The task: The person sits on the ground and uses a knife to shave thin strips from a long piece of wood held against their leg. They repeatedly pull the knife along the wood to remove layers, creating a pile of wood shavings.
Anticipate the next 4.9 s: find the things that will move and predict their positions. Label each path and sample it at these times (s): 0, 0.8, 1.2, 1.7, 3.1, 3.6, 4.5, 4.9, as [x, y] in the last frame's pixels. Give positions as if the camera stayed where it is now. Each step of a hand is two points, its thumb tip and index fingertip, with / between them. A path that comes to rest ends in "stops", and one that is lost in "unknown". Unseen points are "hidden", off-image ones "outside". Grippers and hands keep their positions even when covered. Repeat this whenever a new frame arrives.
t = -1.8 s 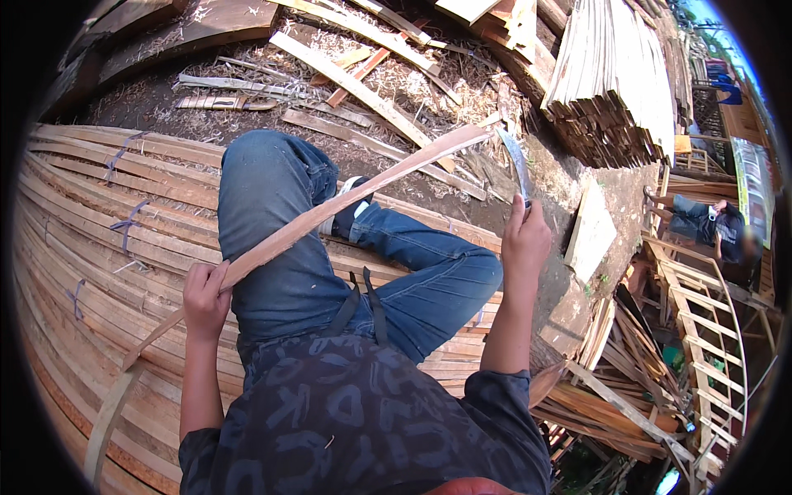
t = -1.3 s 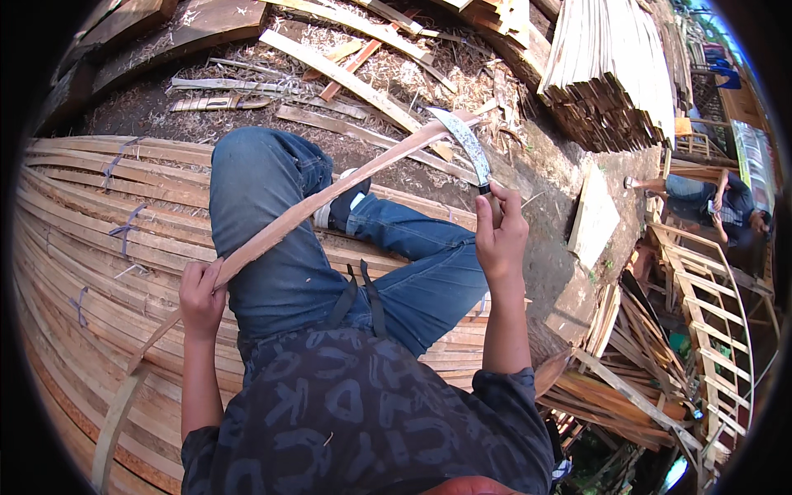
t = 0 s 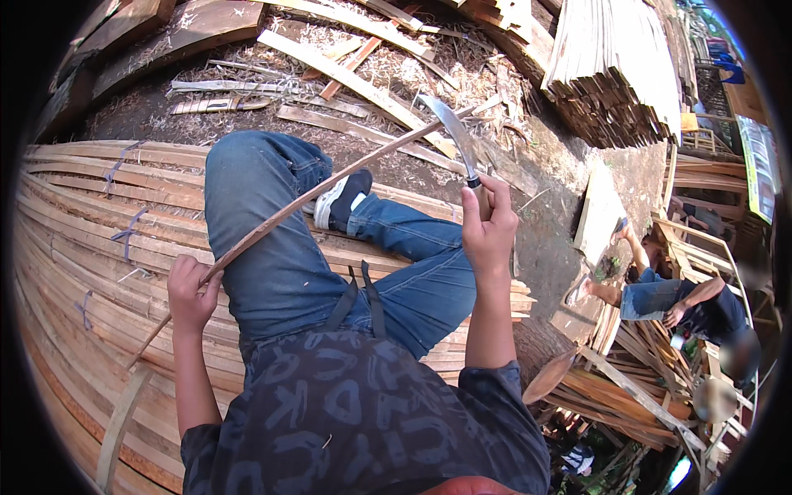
long thin wooden strip: [292, 208] [287, 211] [287, 212] [284, 213] [286, 224] [284, 214] [282, 222] [281, 222]
curved knife: [468, 155] [459, 146] [470, 143] [499, 135] [385, 209] [394, 197] [395, 168] [391, 165]
left hand: [216, 273]/[207, 276] [220, 274]/[209, 278] [222, 273]/[210, 278] [223, 272]/[211, 277] [233, 278]/[233, 264] [241, 273]/[241, 261] stops
right hand: [467, 191]/[479, 181] [460, 182]/[472, 171] [464, 179]/[478, 171] [494, 168]/[502, 172] [397, 240]/[410, 225] [402, 231]/[415, 213] [397, 207]/[412, 189] [394, 202]/[410, 186]

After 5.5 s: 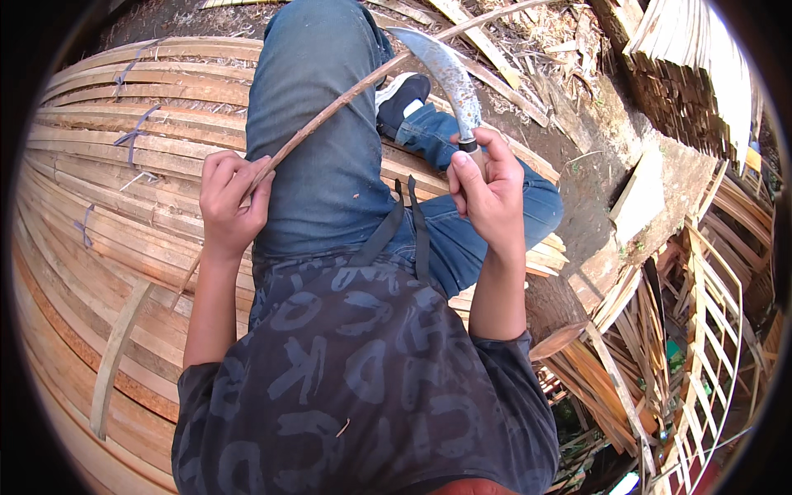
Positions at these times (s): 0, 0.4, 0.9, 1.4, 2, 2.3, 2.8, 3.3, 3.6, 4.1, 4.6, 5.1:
curved knife: [463, 101] [485, 79] [558, 81] [480, 90] [481, 80] [495, 72] [537, 88] [545, 71] [532, 70] [441, 93] [556, 55] [508, 59]
right hand: [458, 151]/[457, 140] [483, 127]/[469, 121] [536, 127]/[521, 120] [481, 140]/[466, 134] [486, 129]/[470, 118] [497, 119]/[481, 105] [538, 130]/[520, 117] [518, 122]/[501, 111] [525, 118]/[506, 108] [473, 126]/[457, 118] [555, 104]/[537, 94] [504, 109]/[484, 106]

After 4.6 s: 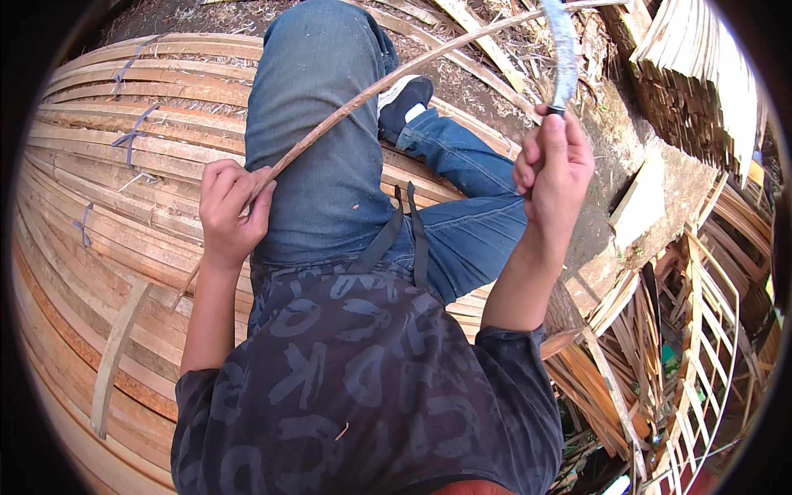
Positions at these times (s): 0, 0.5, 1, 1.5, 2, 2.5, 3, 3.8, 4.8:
curved knife: [566, 72] [515, 75] [523, 67] [548, 63] [440, 101] [439, 103] [682, 204] [449, 85] [453, 118]
right hand: [561, 123]/[543, 111] [509, 128]/[488, 122] [507, 121]/[490, 113] [551, 117]/[531, 106] [461, 149]/[445, 141] [454, 148]/[440, 136] [667, 217]/[657, 199] [462, 134]/[447, 134] [441, 166]/[452, 160]

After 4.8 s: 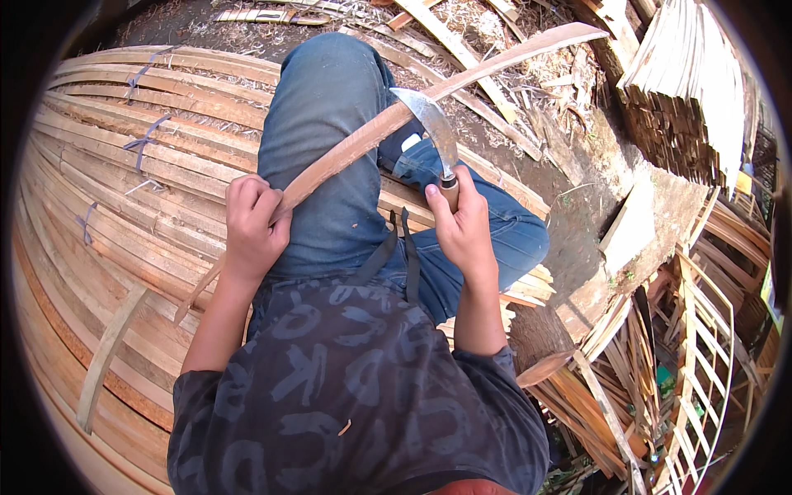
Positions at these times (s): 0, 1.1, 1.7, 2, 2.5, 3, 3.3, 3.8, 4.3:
curved knife: [444, 146] [509, 116] [462, 135] [497, 119] [475, 119] [621, 106] [499, 112] [525, 89] [645, 118]
left hand: [279, 206]/[278, 198] [300, 206]/[304, 176] [296, 201]/[304, 171] [305, 194]/[317, 160] [304, 195]/[314, 161] [306, 188]/[301, 161] [304, 184]/[301, 161] [306, 180]/[304, 157] [301, 178]/[300, 157]
right hand: [433, 190]/[443, 185] [513, 159]/[529, 147] [466, 172]/[484, 161] [503, 147]/[519, 140] [472, 151]/[491, 147] [603, 125]/[603, 137] [504, 142]/[514, 148] [518, 112]/[533, 118] [624, 129]/[617, 141]

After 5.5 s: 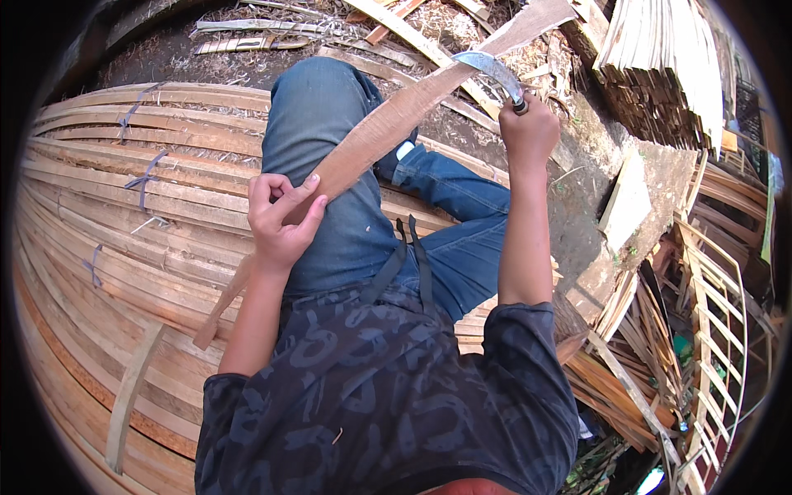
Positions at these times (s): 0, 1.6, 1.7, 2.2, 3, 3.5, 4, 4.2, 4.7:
long thin wooden strip: [350, 158] [345, 154] [350, 152] [346, 143] [335, 149] [348, 148] [345, 153] [349, 148] [355, 160]
curved knife: [509, 82] [558, 105] [512, 94] [495, 56] [467, 82] [601, 87] [467, 98] [475, 87] [612, 97]
left hand: [321, 200]/[317, 177] [307, 195]/[305, 180] [308, 199]/[306, 183] [309, 197]/[305, 179] [298, 200]/[295, 183] [309, 199]/[308, 181] [305, 201]/[304, 185] [309, 199]/[306, 180] [314, 197]/[313, 183]
right hand: [511, 92]/[513, 107] [551, 112]/[553, 130] [509, 108]/[518, 128] [518, 72]/[518, 84] [481, 93]/[485, 99] [577, 94]/[569, 98] [491, 121]/[497, 124] [498, 111]/[507, 115] [608, 122]/[608, 132]

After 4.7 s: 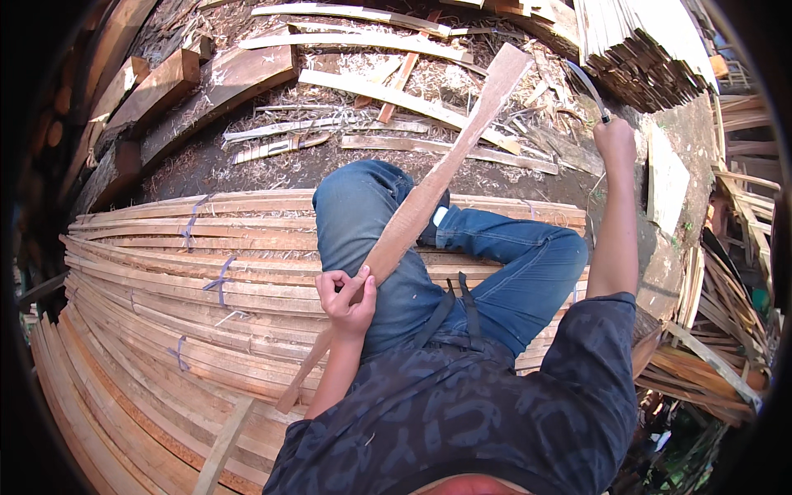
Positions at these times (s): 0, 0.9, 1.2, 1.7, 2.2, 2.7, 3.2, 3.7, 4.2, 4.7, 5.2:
long thin wooden strip: [395, 241] [395, 236] [390, 237] [387, 237] [384, 238] [380, 233] [374, 233] [370, 238] [366, 252] stops
curved knife: [596, 99] [516, 100] [612, 117] [495, 130] [607, 86] [474, 148] [525, 87] [518, 199] [446, 197] [460, 160] [496, 161]
left hand: [370, 277]/[366, 268] [377, 279]/[371, 265] [366, 281]/[360, 269] [362, 282]/[358, 267] [366, 281]/[358, 267] [359, 283]/[354, 269] [358, 281]/[351, 267] [358, 296]/[346, 276] [325, 288]/[309, 272] [334, 277]/[316, 258] [332, 282]/[316, 263]
right hand: [602, 125]/[606, 134] [536, 117]/[544, 120] [611, 137]/[613, 146] [517, 140]/[524, 143] [604, 109]/[606, 117] [485, 165]/[489, 157] [519, 111]/[518, 117] [506, 206]/[508, 224] [462, 204]/[468, 204] [477, 164]/[481, 161] [508, 170]/[513, 180]

